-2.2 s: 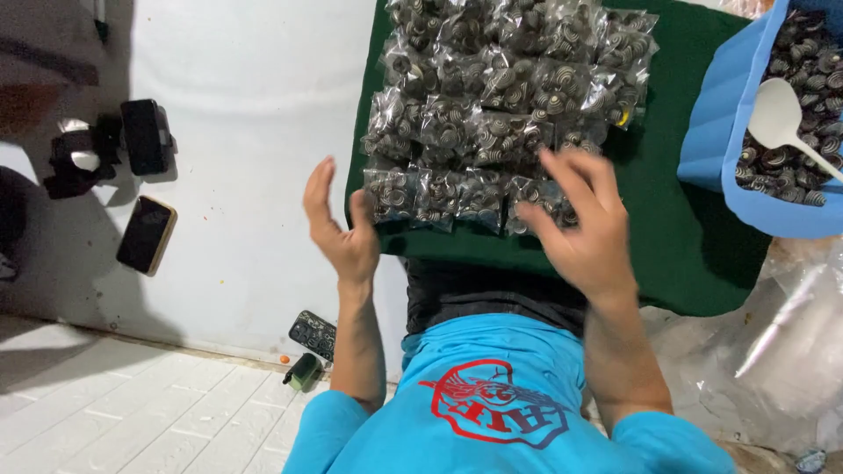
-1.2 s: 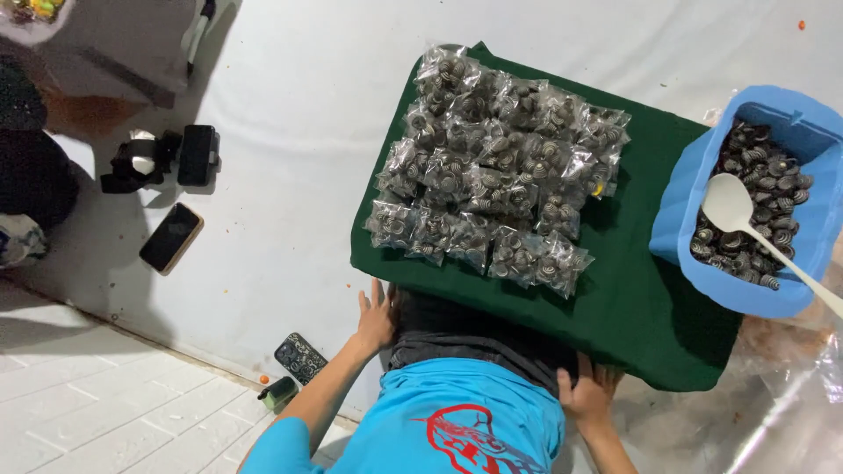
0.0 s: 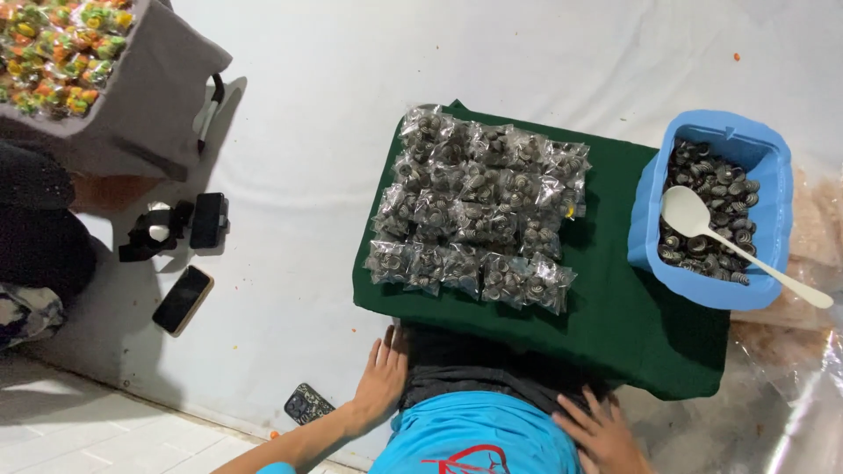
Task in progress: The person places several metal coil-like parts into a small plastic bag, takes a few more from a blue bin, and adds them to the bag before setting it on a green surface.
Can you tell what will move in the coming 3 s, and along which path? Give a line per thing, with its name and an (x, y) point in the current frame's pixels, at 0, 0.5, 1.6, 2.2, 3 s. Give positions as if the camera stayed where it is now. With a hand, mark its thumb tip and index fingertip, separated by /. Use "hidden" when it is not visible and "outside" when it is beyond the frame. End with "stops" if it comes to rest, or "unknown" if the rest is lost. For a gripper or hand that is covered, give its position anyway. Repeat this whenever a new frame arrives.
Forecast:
left hand: (399, 367)/(407, 335) (406, 409)/(483, 378) (411, 409)/(463, 373) (412, 403)/(461, 370) (436, 391)/(465, 375)
right hand: (567, 444)/(552, 410) (544, 444)/(518, 391) (564, 449)/(533, 387) (559, 448)/(531, 398) (568, 450)/(534, 396)

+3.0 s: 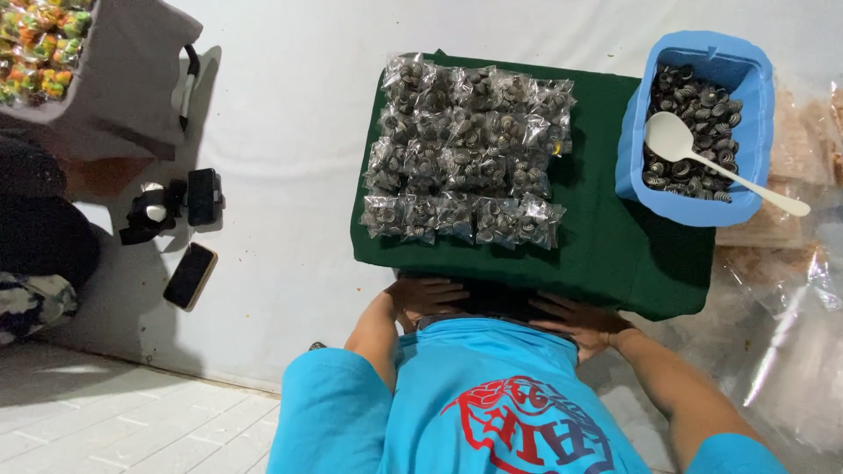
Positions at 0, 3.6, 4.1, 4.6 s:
left hand: (440, 330)/(465, 312) (432, 355)/(467, 323) stops

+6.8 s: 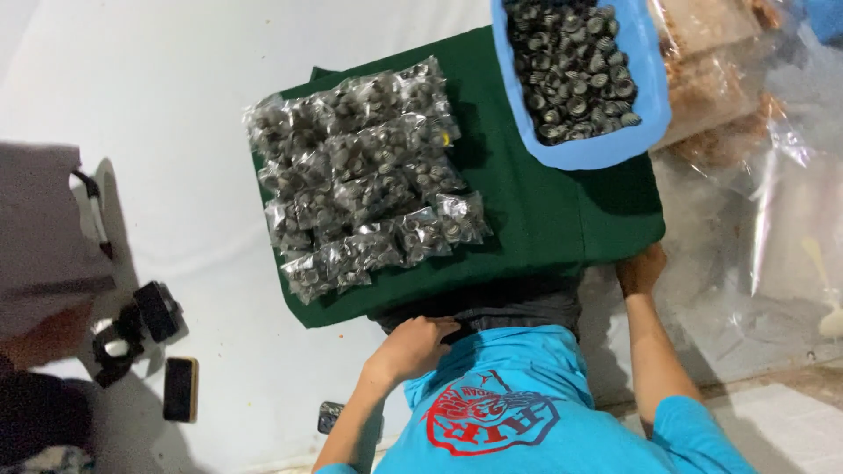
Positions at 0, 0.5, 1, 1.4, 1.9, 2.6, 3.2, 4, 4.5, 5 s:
small clear plastic bag: hidden hidden (682, 276) (760, 214) (488, 153) (453, 101) (450, 90) (448, 91) (460, 104) (462, 95)
left hand: (445, 350)/(455, 331) (479, 351)/(486, 339) (483, 360)/(488, 340) (523, 368)/(538, 330) (485, 150)/(483, 126) (462, 98)/(447, 85) (474, 102)/(450, 79) (462, 80)/(448, 50) (453, 96)/(460, 56) (431, 102)/(449, 71)
right hand: (629, 235)/(626, 243) (661, 227)/(663, 224) (683, 230)/(670, 224) (735, 202)/(750, 198) (498, 99)/(504, 83) (467, 54)/(471, 46) (472, 73)/(489, 72) (473, 82)/(459, 87) (468, 121)/(451, 125) (487, 106)/(449, 130)

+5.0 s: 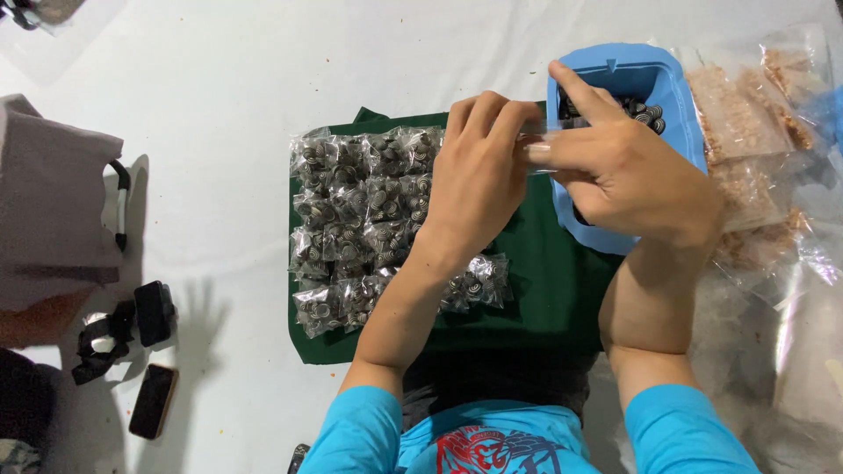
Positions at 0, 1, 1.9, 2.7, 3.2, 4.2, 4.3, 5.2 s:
small clear plastic bag: (540, 147) (552, 131) (576, 130) (590, 149) (604, 141) (597, 151) (590, 153) (597, 130)
metal coil part: hidden hidden (623, 142) (635, 122) hidden hidden hidden hidden
left hand: (506, 148)/(533, 123) (538, 141)/(529, 120) (555, 148)/(548, 112) (599, 168)/(582, 128) (600, 161)/(583, 126) (585, 173)/(579, 124) (589, 171)/(581, 124) (582, 151)/(571, 102)
right hand: (564, 163)/(520, 176) (626, 125)/(622, 96) (621, 146)/(617, 130) (613, 128)/(624, 105) unknown

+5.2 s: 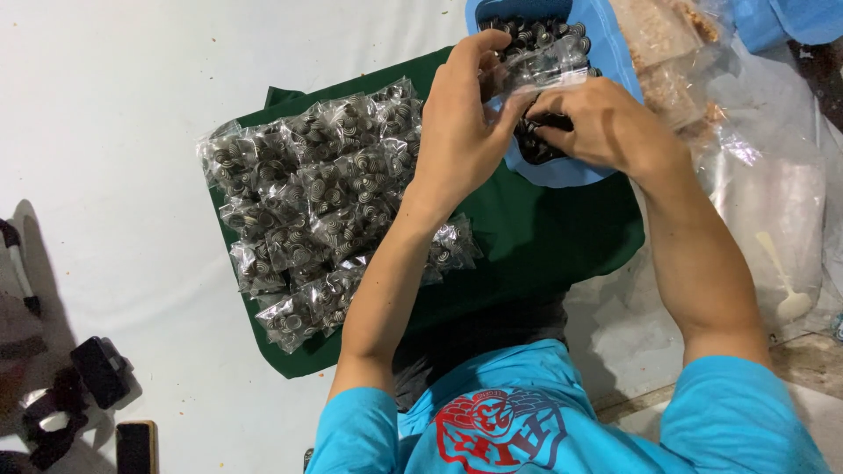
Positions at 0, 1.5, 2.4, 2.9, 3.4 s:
small clear plastic bag: (537, 68) (538, 92) (552, 87) (546, 83) (523, 66)
left hand: (525, 95)/(504, 43) (554, 110)/(536, 43) (524, 68)/(526, 27) (495, 46)/(541, 55) (487, 49)/(532, 32)
right hand: (538, 132)/(528, 116) (562, 71)/(567, 63) outside/(612, 10) outside/(592, 14) (622, 3)/(613, 31)

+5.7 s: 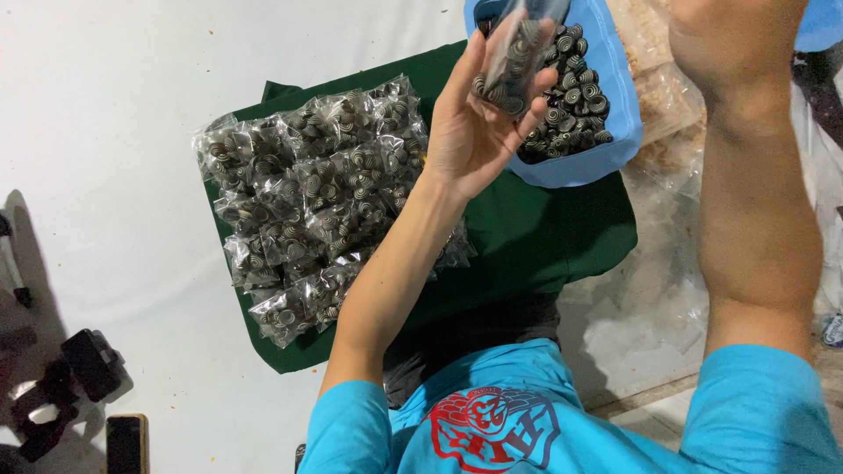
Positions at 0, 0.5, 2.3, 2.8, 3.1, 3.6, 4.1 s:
small clear plastic bag: (514, 59) (501, 52) (540, 59) (539, 63) (538, 62) (517, 42) (507, 38)
left hand: (480, 47)/(537, 21) (454, 48)/outside (498, 46)/(544, 10) (508, 56)/(545, 10) (507, 58)/(548, 5) (540, 69)/(526, 19) (509, 44)/(499, 31)
right hand: (583, 7)/(571, 11) (534, 143)/(530, 109) unknown

